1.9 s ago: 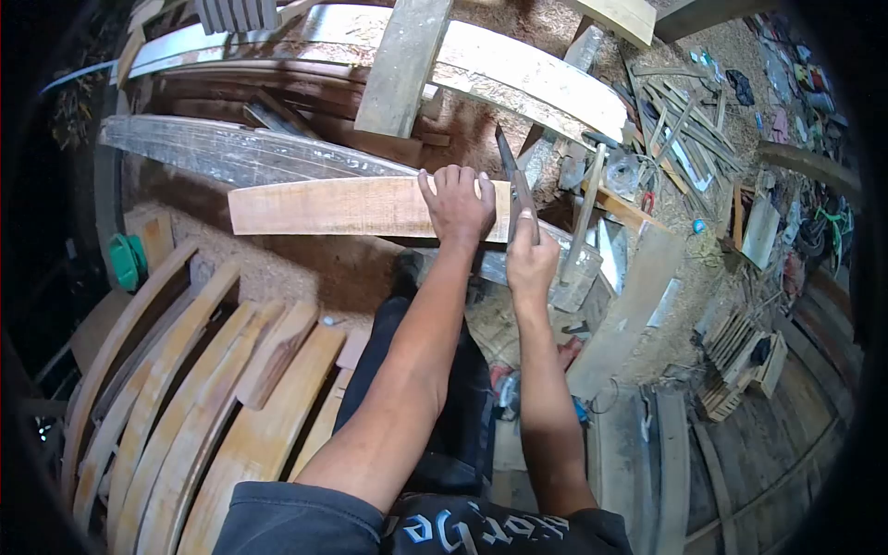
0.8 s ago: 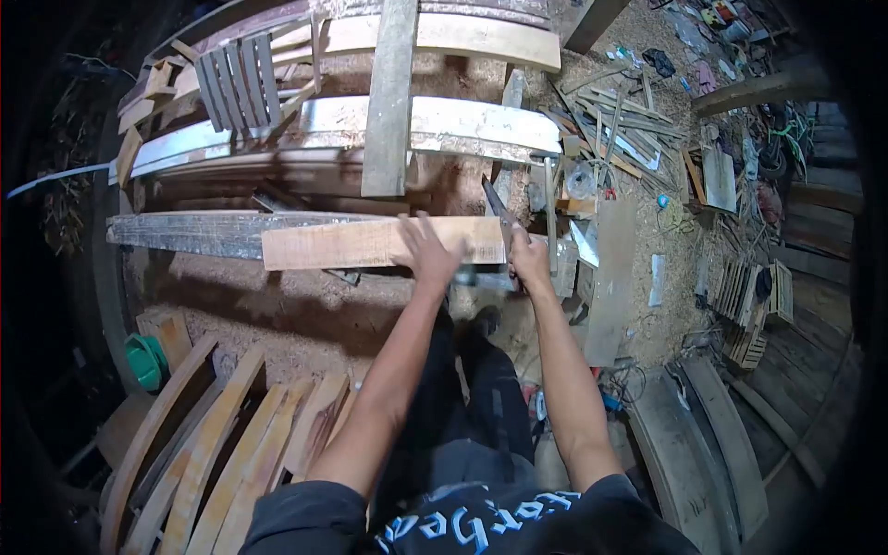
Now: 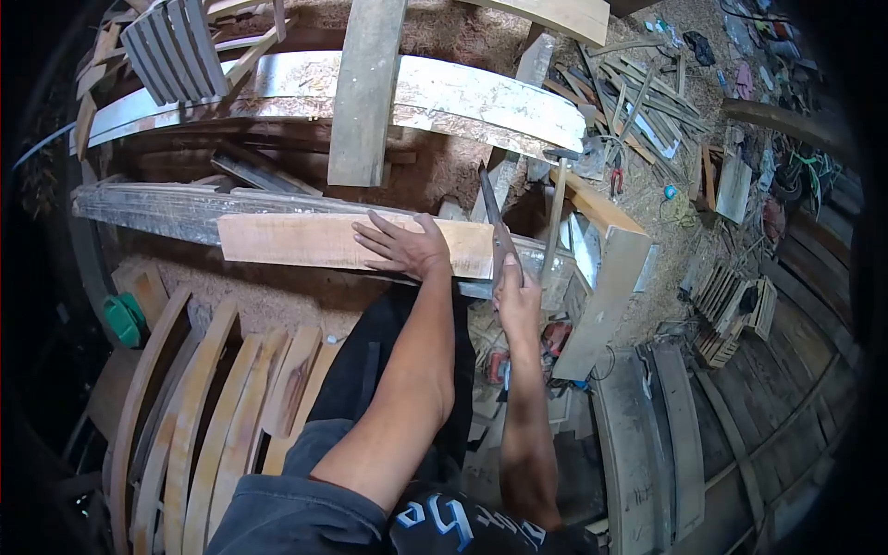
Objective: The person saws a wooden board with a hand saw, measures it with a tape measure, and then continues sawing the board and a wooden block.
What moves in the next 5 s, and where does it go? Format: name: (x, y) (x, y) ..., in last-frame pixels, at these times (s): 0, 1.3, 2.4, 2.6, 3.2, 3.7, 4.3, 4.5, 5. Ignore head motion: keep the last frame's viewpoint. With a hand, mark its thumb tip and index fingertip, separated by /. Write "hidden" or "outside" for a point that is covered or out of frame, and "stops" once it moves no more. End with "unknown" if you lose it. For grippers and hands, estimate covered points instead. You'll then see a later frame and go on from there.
hand saw with wooden handle: (501, 236) (511, 280) (508, 236) (513, 243) (530, 322) (526, 327) (498, 304) (494, 318) (494, 303)
light wooden board: (355, 241) (366, 242) (373, 240) (375, 240) (370, 227) (374, 230) (391, 253) (392, 253) (398, 253)
left hand: (416, 217)/(368, 213) (422, 221)/(370, 216) (469, 205)/(457, 203) (468, 206)/(455, 206) (479, 220)/(464, 216) (478, 218)/(462, 214) (486, 239)/(473, 231) stops
right hand: (513, 260)/(496, 284) (530, 305)/(512, 332) (517, 267)/(506, 293) (522, 278)/(513, 299) (541, 372)/(526, 399) (522, 391)/(506, 407) (486, 344)/(478, 349) (478, 368)/(472, 369) (485, 354)/(473, 360)

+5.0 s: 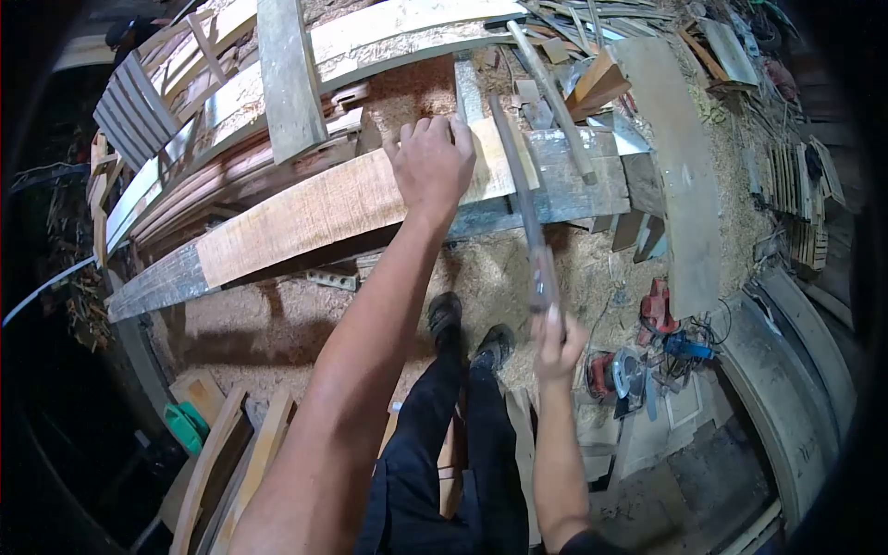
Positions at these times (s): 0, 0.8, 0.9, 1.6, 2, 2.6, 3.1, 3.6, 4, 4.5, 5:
hand saw with wooden handle: (531, 229) (535, 276) (532, 234) (541, 258) (546, 265) (521, 290) (516, 269) (513, 274) (521, 266) (519, 212) (522, 201)
light wooden board: (358, 196) (357, 195) (361, 195) (360, 193) (359, 195) (371, 206) (376, 196) (365, 186) (361, 184) (358, 192) (348, 192)
left hand: (458, 118)/(445, 132) (463, 125)/(450, 135) (462, 125)/(450, 135) (456, 116)/(448, 124) (453, 116)/(444, 128) (494, 191)/(480, 155) (475, 141)/(448, 138) (470, 139)/(451, 143) (468, 141)/(449, 143) (467, 140)/(445, 143) (476, 146)/(451, 142)
right hand: (552, 313)/(541, 336) (547, 364)/(539, 386) (550, 328)/(542, 351) (559, 344)/(552, 369) (565, 350)/(558, 374) (533, 376)/(527, 397) (527, 344)/(520, 373) (524, 360)/(521, 385) (538, 347)/(533, 378) (539, 284)/(541, 323) (531, 291)/(526, 333)

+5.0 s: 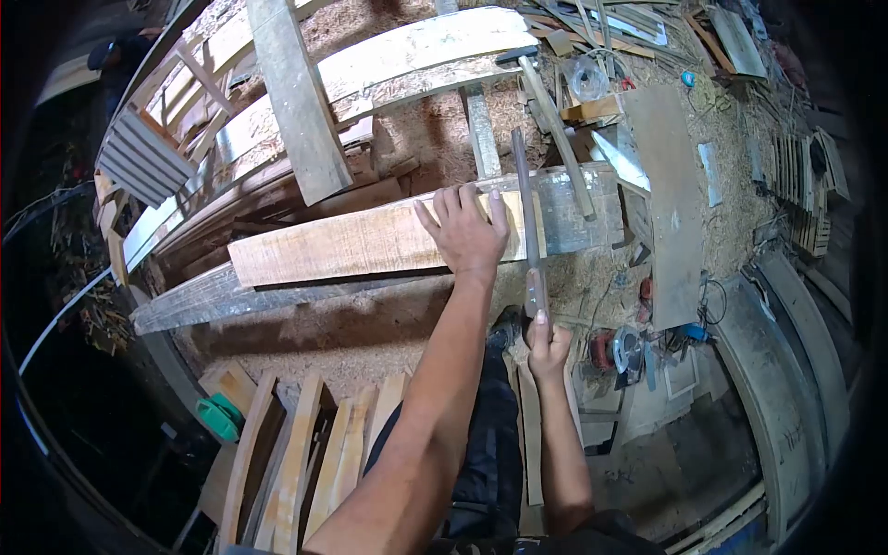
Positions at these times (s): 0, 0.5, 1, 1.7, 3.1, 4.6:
hand saw with wooden handle: (531, 236) (537, 250) (529, 294) (585, 287) (726, 194) (733, 189)
light wooden board: (384, 241) (366, 242) (363, 254) (409, 255) (489, 237) (492, 238)
left hand: (493, 196)/(470, 189) (468, 264)/(448, 192) (454, 284)/(446, 211) (509, 281)/(502, 212) (588, 254)/(578, 185) (593, 185)/(556, 173)
right hand: (537, 314)/(533, 344) (558, 297)/(552, 330) (529, 337)/(526, 363) (582, 336)/(581, 362) (686, 257)/(695, 270) (705, 243)/(713, 255)

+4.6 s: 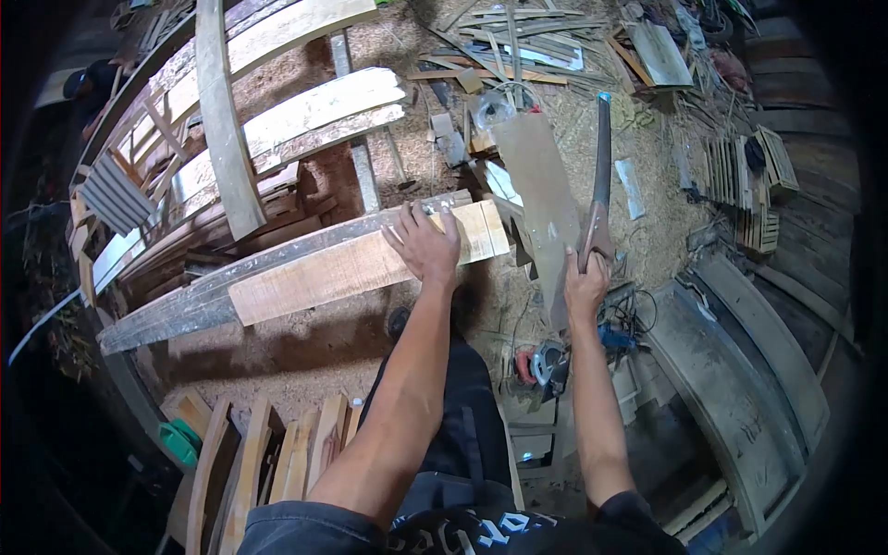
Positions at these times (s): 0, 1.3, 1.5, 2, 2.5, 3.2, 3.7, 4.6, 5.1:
hand saw with wooden handle: (599, 194) (550, 80) (511, 42) (462, 63) (469, 86) (475, 72) (461, 65) (540, 260) (543, 255)
light wooden board: (369, 262) (367, 263) (365, 265) (360, 267) (365, 264) (362, 264) (362, 264) (386, 259) (392, 255)
small grey wooden bench: (545, 211) (512, 99) (471, 71) (420, 82) (427, 104) (426, 88) (418, 71) stops
left hand: (443, 211)/(414, 205) (439, 211)/(414, 201) (437, 214)/(413, 203) (436, 215)/(413, 205) (438, 212)/(415, 204) (441, 139)/(437, 146) (415, 117)/(410, 126) (500, 219)/(469, 200) (455, 202)/(415, 191)
right hand: (570, 250)/(583, 260) (548, 108)/(552, 133) (498, 69)/(504, 94) (438, 82)/(455, 105) (464, 106)/(475, 119) (459, 105)/(482, 115) (455, 83)/(474, 94) (545, 316)/(537, 328) (560, 306)/(557, 318)

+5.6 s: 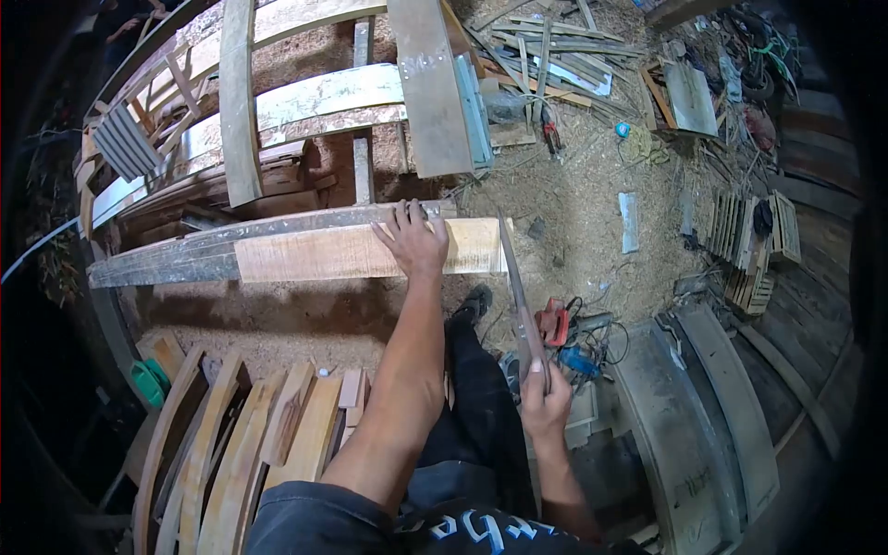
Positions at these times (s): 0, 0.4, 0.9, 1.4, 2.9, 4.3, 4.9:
hand saw with wooden handle: (522, 305) (521, 278) (508, 231) (501, 221) (514, 227) (499, 232) (510, 236)
right hand: (533, 351)/(526, 355) (538, 323)/(527, 340) (521, 249)/(518, 264) (516, 242)/(517, 254) (522, 253)/(520, 269) (509, 261)/(506, 286) (522, 263)/(512, 287)

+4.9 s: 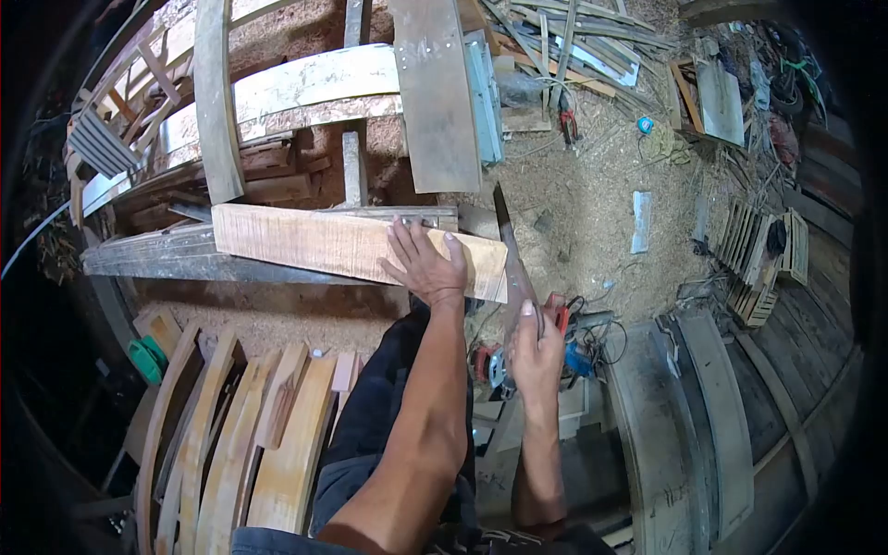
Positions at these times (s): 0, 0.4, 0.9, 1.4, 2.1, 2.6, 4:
hand saw with wooden handle: (516, 271) (529, 304) (508, 323) (507, 329) (513, 331) (519, 370) (525, 306)
light wooden board: (361, 248) (366, 251) (372, 257) (384, 262) (378, 258) (374, 258) (368, 258)
left hand: (447, 235)/(413, 219) (445, 229)/(412, 214) (456, 238)/(419, 217) (474, 294)/(480, 233) (475, 291)/(476, 228) (474, 292)/(473, 228) (477, 307)/(479, 243)
right hand: (526, 307)/(512, 327) (546, 352)/(528, 374) (504, 389)/(492, 397) (501, 392)/(494, 395) (516, 380)/(503, 382) (528, 416)/(511, 426) (534, 338)/(522, 358)

